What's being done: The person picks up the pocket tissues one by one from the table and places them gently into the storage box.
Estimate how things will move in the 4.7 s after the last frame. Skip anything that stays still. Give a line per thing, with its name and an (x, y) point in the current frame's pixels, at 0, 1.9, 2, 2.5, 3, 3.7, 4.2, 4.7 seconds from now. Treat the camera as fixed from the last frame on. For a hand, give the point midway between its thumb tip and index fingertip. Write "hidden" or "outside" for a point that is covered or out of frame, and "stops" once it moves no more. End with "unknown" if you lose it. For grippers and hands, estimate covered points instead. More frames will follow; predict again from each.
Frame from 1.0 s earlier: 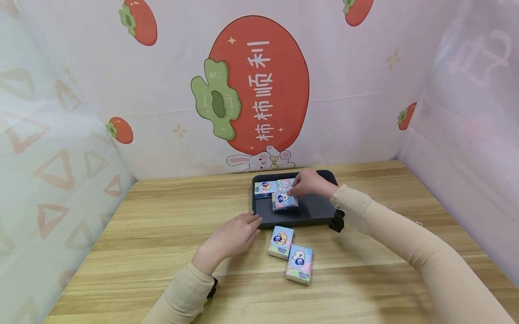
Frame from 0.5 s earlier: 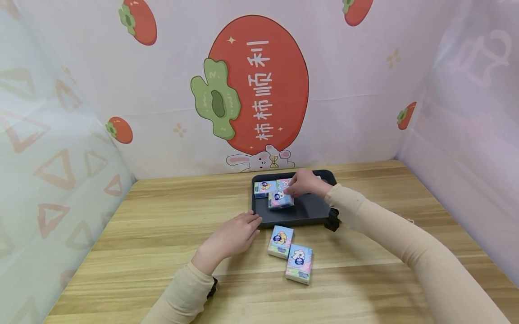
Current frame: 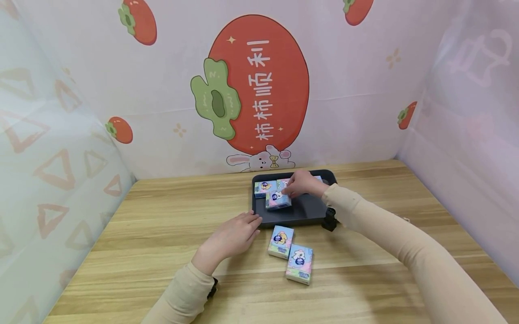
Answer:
blue pocket tissue pack with white bunny: (278, 200) (267, 201) stops
right hand: (280, 193) (269, 194) (269, 194) (269, 196) (269, 198) (272, 201) (273, 204) (272, 206)

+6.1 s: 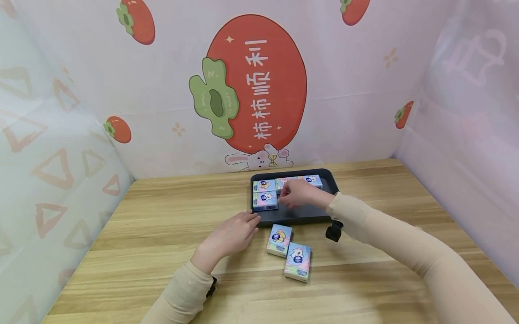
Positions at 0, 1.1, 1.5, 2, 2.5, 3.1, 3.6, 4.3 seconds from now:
right hand: (276, 202) (290, 221) (292, 233) (293, 245) (294, 256) stops

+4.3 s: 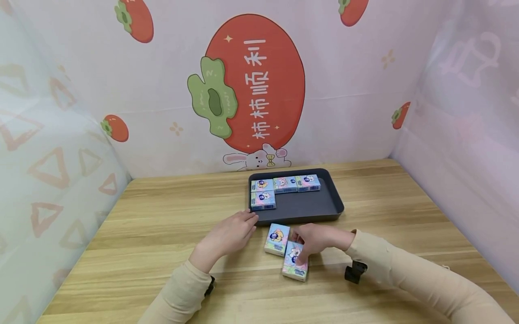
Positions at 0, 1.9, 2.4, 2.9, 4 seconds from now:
blue pocket tissue pack with white cartoon animal: (296, 260) (304, 245) (307, 239) (309, 232) (307, 213)
right hand: (292, 255) (303, 237) (307, 231) (310, 224) (311, 206)

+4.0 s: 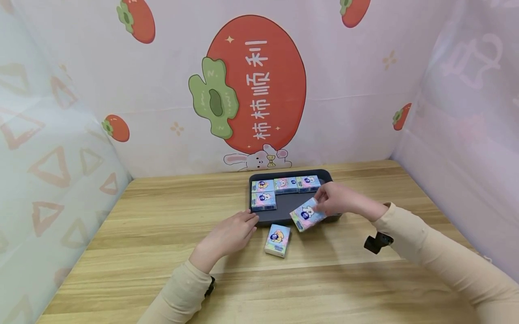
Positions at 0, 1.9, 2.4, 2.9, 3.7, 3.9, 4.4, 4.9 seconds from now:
blue pocket tissue pack with white cartoon animal: (307, 214) (300, 198) (299, 197) (296, 196) (294, 195) (293, 195) stops
right hand: (312, 207) (304, 192) (303, 194) (301, 194) (298, 192) stops

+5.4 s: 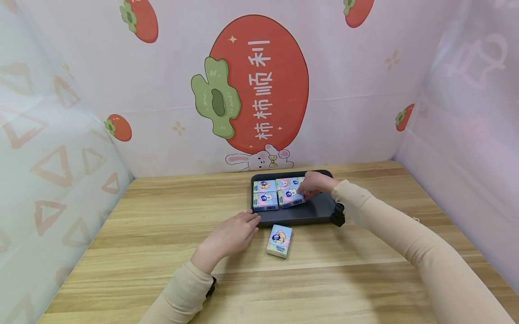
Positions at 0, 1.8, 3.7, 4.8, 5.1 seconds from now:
right hand: (296, 193) (296, 195) (294, 193) (286, 212) (285, 217)

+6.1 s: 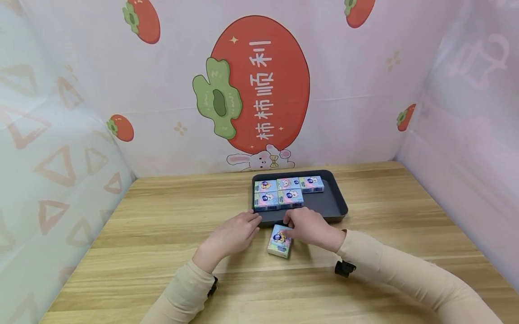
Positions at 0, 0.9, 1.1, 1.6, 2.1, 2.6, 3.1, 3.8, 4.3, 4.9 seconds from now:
blue pocket tissue pack with yellow cartoon animal: (281, 241) (280, 242) (280, 242) (279, 242) (279, 243) (278, 244) (280, 246) (284, 245) (287, 244) (291, 242)
right hand: (280, 231) (277, 238) (276, 238) (275, 238) (275, 240) (274, 241) (275, 242) (280, 234) (286, 233) (291, 231)

